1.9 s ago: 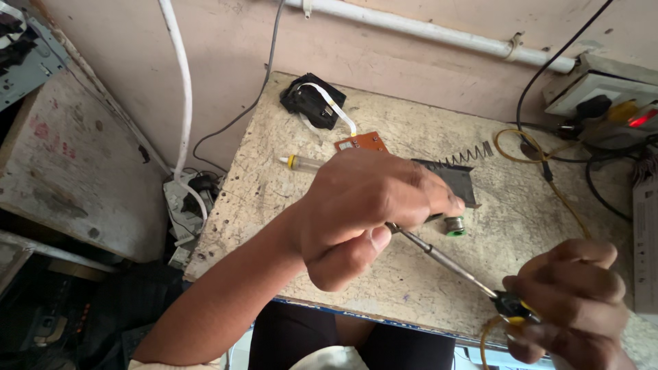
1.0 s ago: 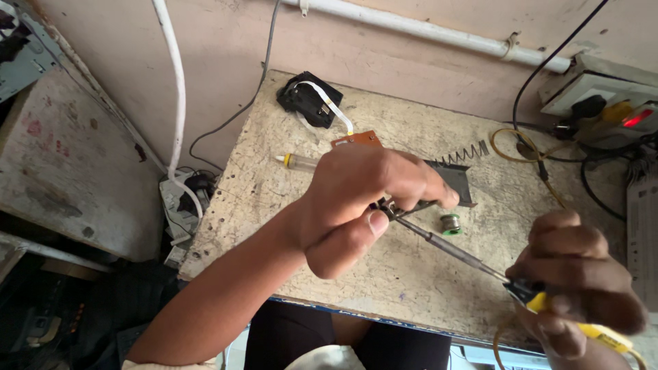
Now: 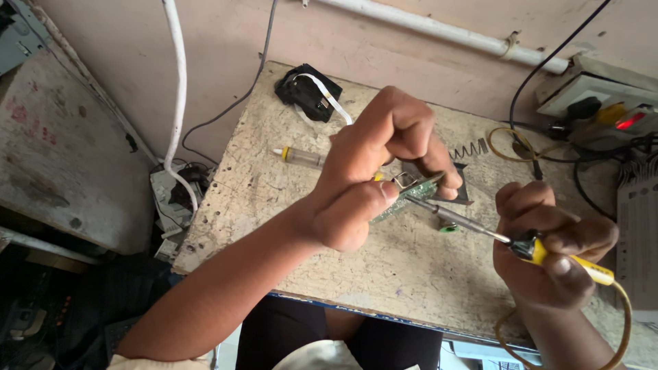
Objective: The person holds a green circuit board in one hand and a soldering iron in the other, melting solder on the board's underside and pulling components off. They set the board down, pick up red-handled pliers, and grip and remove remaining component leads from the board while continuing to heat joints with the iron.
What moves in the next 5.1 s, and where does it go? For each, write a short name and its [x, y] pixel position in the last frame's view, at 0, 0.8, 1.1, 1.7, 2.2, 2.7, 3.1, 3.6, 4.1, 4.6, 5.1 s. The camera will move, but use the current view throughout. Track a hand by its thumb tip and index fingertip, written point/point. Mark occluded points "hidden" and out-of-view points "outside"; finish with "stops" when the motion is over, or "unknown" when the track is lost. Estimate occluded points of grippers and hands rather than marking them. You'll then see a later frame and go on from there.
green circuit board: [409, 197] [409, 195] [391, 206] [388, 202] [385, 205] [386, 206] [388, 207] [380, 208] [384, 208] [402, 191] [402, 197]
yellow soldering iron: [522, 246] [526, 250] [521, 224] [523, 227] [524, 230] [523, 232] [525, 234] [523, 233] [524, 234] [528, 240] [525, 246]
left hand: [386, 193]/[420, 147] [383, 205]/[416, 161] [378, 183]/[410, 124] [381, 181]/[411, 124] [376, 189]/[413, 127] [380, 189]/[414, 130] [380, 184]/[418, 135] [376, 193]/[412, 133] [378, 187]/[407, 143] [383, 184]/[406, 154] [381, 196]/[391, 178]
right hand: [553, 259]/[558, 240] [565, 261]/[568, 243] [564, 230]/[552, 223] [567, 236]/[556, 228] [569, 235]/[558, 223] [571, 239]/[557, 228] [571, 239]/[557, 228] [572, 239]/[559, 225] [572, 236]/[556, 224] [576, 250]/[569, 230] [575, 259]/[564, 241]

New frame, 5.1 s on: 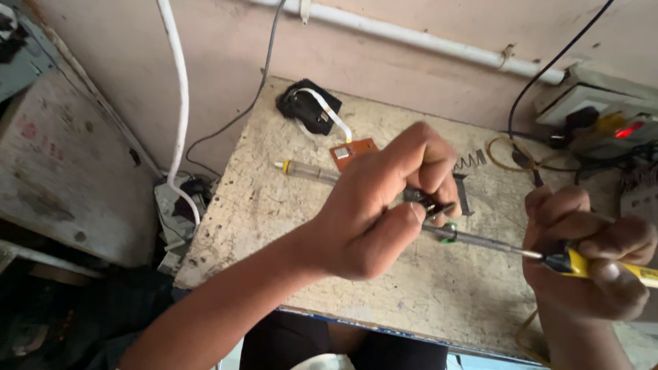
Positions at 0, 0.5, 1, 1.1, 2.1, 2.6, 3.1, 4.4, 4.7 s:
green circuit board: [433, 211] [432, 199] [397, 213] [398, 213] [390, 215] [393, 216] [398, 220] [392, 207] [391, 207]
yellow soldering iron: [550, 259] [547, 266] [489, 292] [484, 294] [473, 302] [476, 303] [495, 298] [448, 291] [444, 286]
left hand: [411, 210]/[422, 192] [412, 194]/[421, 178] [392, 177]/[395, 154] [394, 178]/[397, 153] [375, 173]/[372, 143] [379, 183]/[378, 154] [385, 194]/[405, 154] [377, 172]/[384, 137] [377, 168]/[380, 143]
right hand: [604, 272]/[591, 254] [598, 276]/[584, 261] [479, 313]/[515, 319] [470, 311]/[503, 312] [460, 337]/[469, 323] [461, 339]/[471, 329] [486, 329]/[524, 316] [424, 303]/[436, 317] [434, 290]/[446, 318]

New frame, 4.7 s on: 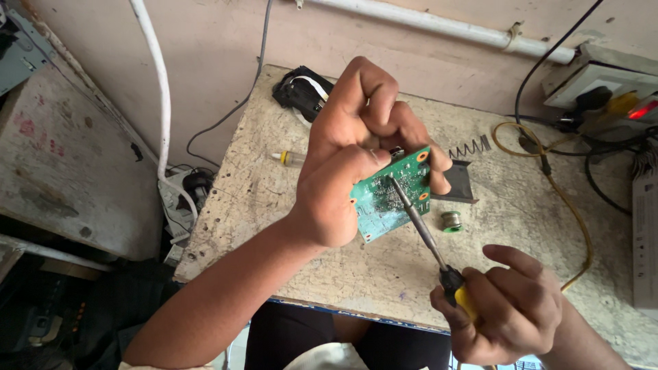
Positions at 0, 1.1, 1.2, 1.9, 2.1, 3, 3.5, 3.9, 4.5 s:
green circuit board: [392, 195] [395, 169] [397, 171] [457, 227] [470, 239] [490, 239] [482, 218] [480, 213] [476, 225]
yellow soldering iron: [448, 275] [515, 291] [561, 241] [528, 192] [534, 196] [491, 186] [475, 180] [480, 181] [471, 190]
left hand: [377, 155]/[379, 128] [372, 127]/[372, 106] [375, 133]/[371, 114] [453, 209]/[457, 186] [465, 243]/[484, 183] [471, 233]/[473, 183] [461, 208]/[452, 167] [467, 203]/[452, 149] [464, 197]/[465, 174]
right hand: [438, 280]/[450, 308] [553, 252]/[533, 254] [510, 271]/[530, 277] [435, 278]/[501, 237] [450, 284]/[510, 244] [488, 281]/[509, 243] [506, 273]/[494, 229] [508, 270]/[491, 227] [491, 279]/[490, 242]

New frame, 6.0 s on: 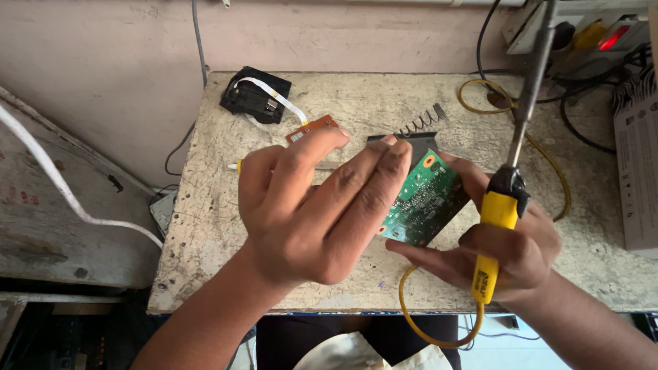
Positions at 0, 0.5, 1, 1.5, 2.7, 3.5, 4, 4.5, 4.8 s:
green circuit board: [425, 202] [416, 188] [408, 184] [402, 181] [392, 183] [391, 179] [387, 170] [393, 178] [392, 178]
yellow soldering iron: [508, 183] [486, 166] [479, 164] [628, 157] [548, 219] [536, 226] [478, 258] [453, 270] [451, 269]
left hand: [399, 164]/[403, 147] [398, 154]/[409, 133] [382, 148]/[396, 132] [360, 152]/[389, 129] [353, 170]/[383, 109] [348, 169]/[378, 114] [348, 144]/[378, 111] [372, 143]/[389, 124] [368, 142]/[385, 125]
right hand: [395, 245]/[467, 222] [387, 233]/[451, 210] [379, 238]/[442, 200] [529, 210]/[577, 161] [574, 258]/[578, 222] [543, 251]/[563, 226] [463, 272]/[490, 275] [428, 273]/[449, 282] [428, 273]/[450, 282]

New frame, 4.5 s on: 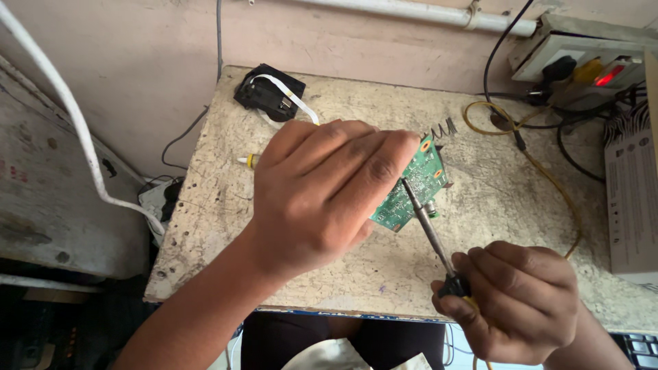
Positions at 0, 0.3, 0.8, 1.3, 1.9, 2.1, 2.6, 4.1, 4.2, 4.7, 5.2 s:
green circuit board: [412, 185] [412, 186] [411, 185] [411, 184] [411, 183] [411, 183] [412, 181] [427, 177] stops
yellow soldering iron: [455, 281] [454, 280] [454, 279] [454, 278] [455, 282] [452, 280] [456, 281] [479, 297] stops
left hand: [395, 150]/[414, 134] [391, 149]/[411, 134] [389, 151]/[409, 134] [387, 146]/[410, 128] [392, 148]/[409, 134] [398, 149]/[411, 133] [409, 151]/[418, 133] [421, 165]/[420, 162] stops
right hand: [431, 282]/[452, 292] [430, 283]/[452, 292] [430, 282]/[453, 292] [428, 281]/[454, 291] [435, 280]/[461, 293] [430, 278]/[459, 293] [435, 278]/[463, 295] [459, 292]/[484, 306] stops

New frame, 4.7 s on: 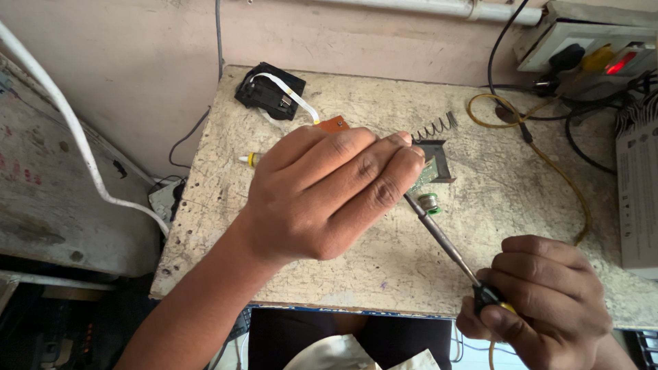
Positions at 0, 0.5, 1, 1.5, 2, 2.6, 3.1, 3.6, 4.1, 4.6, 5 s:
green circuit board: [426, 174] [426, 172] [423, 171] [420, 171] [417, 173] [404, 180] [397, 179] [379, 149] [396, 154] [402, 158] [404, 159]
yellow soldering iron: [484, 293] [484, 292] [482, 289] [483, 286] [486, 282] [504, 286] [519, 276] [553, 149] [430, 187] [427, 195] [426, 193]
left hand: [417, 161]/[417, 155] [418, 163]/[418, 154] [416, 158]/[418, 148] [402, 157]/[411, 150] [401, 155]/[416, 146] [393, 144]/[403, 138] [388, 147]/[400, 131] [362, 136]/[373, 96] [363, 124]/[395, 92] [367, 126]/[406, 102] [373, 132]/[410, 107]
right hand: [460, 289]/[490, 302] [457, 290]/[488, 304] [457, 288]/[491, 304] [462, 286]/[493, 299] [463, 291]/[508, 294] [488, 315]/[532, 295] [519, 305]/[548, 283] [541, 173]/[566, 152] [438, 191]/[431, 181] [433, 195]/[427, 188] [432, 192]/[425, 185]

